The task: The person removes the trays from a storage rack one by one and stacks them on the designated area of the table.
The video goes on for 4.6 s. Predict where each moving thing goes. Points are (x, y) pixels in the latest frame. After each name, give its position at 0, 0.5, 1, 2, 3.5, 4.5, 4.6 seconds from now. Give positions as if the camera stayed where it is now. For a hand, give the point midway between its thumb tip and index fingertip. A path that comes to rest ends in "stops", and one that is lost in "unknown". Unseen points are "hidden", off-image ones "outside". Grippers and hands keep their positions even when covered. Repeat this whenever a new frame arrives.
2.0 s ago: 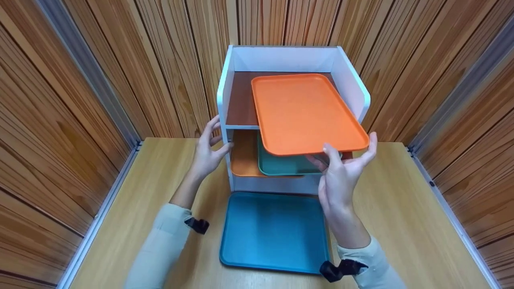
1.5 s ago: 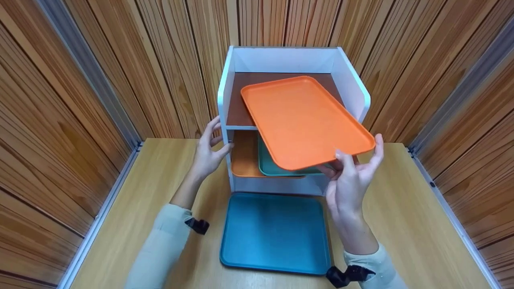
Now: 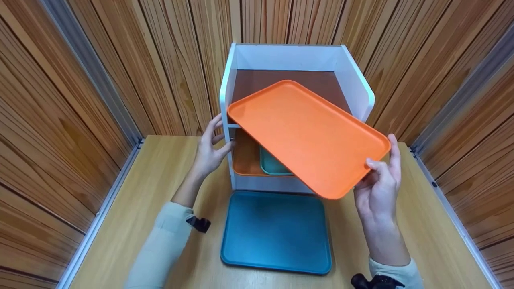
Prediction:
bright red-orange tray: (308, 134) (310, 145) (315, 151) (326, 166) (306, 199) (297, 222) (294, 223)
right hand: (385, 146) (390, 147) (392, 147) (397, 157) (360, 181) (349, 195) (347, 197)

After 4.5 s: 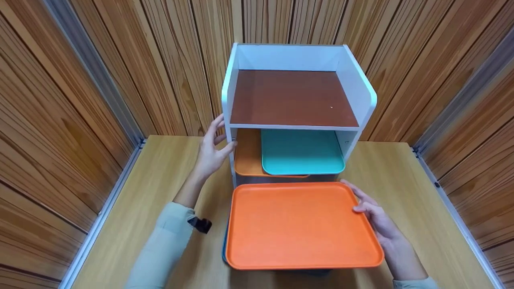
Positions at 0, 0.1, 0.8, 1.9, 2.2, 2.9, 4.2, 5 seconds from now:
bright red-orange tray: (299, 222) (296, 223) (283, 225) (280, 230) stops
right hand: (351, 195) (349, 197) (337, 206) (332, 210) (331, 210) (330, 212) (335, 200) (345, 174)

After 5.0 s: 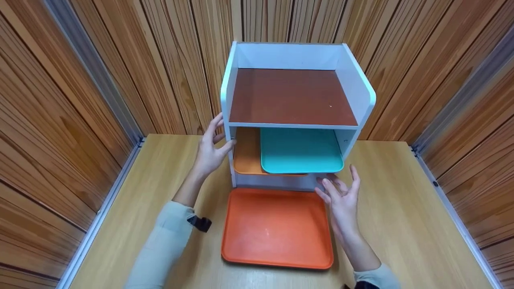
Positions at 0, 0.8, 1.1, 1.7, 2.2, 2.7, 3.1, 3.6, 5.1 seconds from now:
turquoise tray: (300, 147) (300, 147) (301, 148) (301, 151) (298, 151) (301, 154) (300, 160) (301, 166) (296, 182)
right hand: (343, 172) (338, 164) (340, 165) (341, 173) (331, 177) (338, 181) (346, 185) (355, 186) (356, 179)

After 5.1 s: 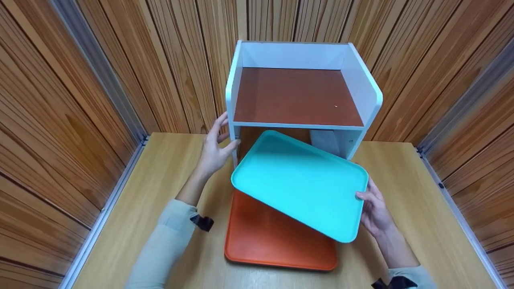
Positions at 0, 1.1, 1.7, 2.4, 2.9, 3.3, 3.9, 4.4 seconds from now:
turquoise tray: (300, 182) (302, 207) (299, 223) (293, 221) (289, 221) (286, 224) stops
right hand: (361, 180) (356, 192) (349, 199) (345, 202) (339, 201) (334, 202) stops

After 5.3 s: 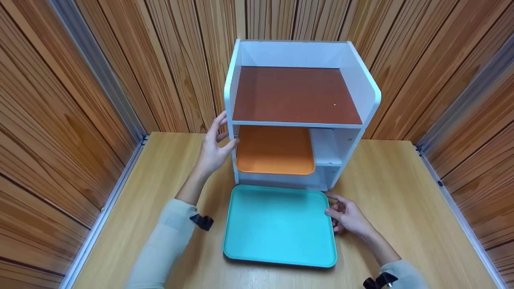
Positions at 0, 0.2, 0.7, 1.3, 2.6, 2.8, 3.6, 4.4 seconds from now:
light orange tray: (275, 145) (275, 145) (275, 145) (275, 145) (275, 145) (275, 145) (279, 148) (292, 151)
right hand: (329, 203) (329, 203) (338, 190) (336, 181) (299, 164) (296, 163) (307, 165) (329, 171)

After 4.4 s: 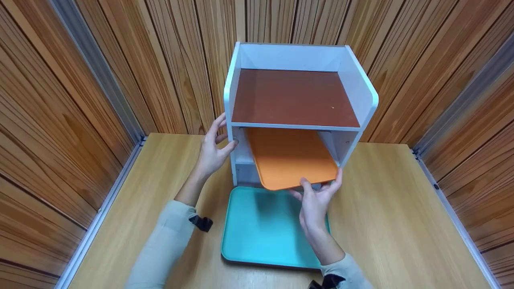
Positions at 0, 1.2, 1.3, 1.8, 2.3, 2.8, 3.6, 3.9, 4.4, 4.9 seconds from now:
light orange tray: (290, 153) (298, 167) (299, 169) (300, 177) (301, 184) (301, 189) (302, 203) (299, 209) (288, 221) (284, 225)
right hand: (327, 173) (350, 185) (351, 186) (358, 190) (360, 188) (361, 188) (361, 193) (357, 196) (342, 203) (334, 206)

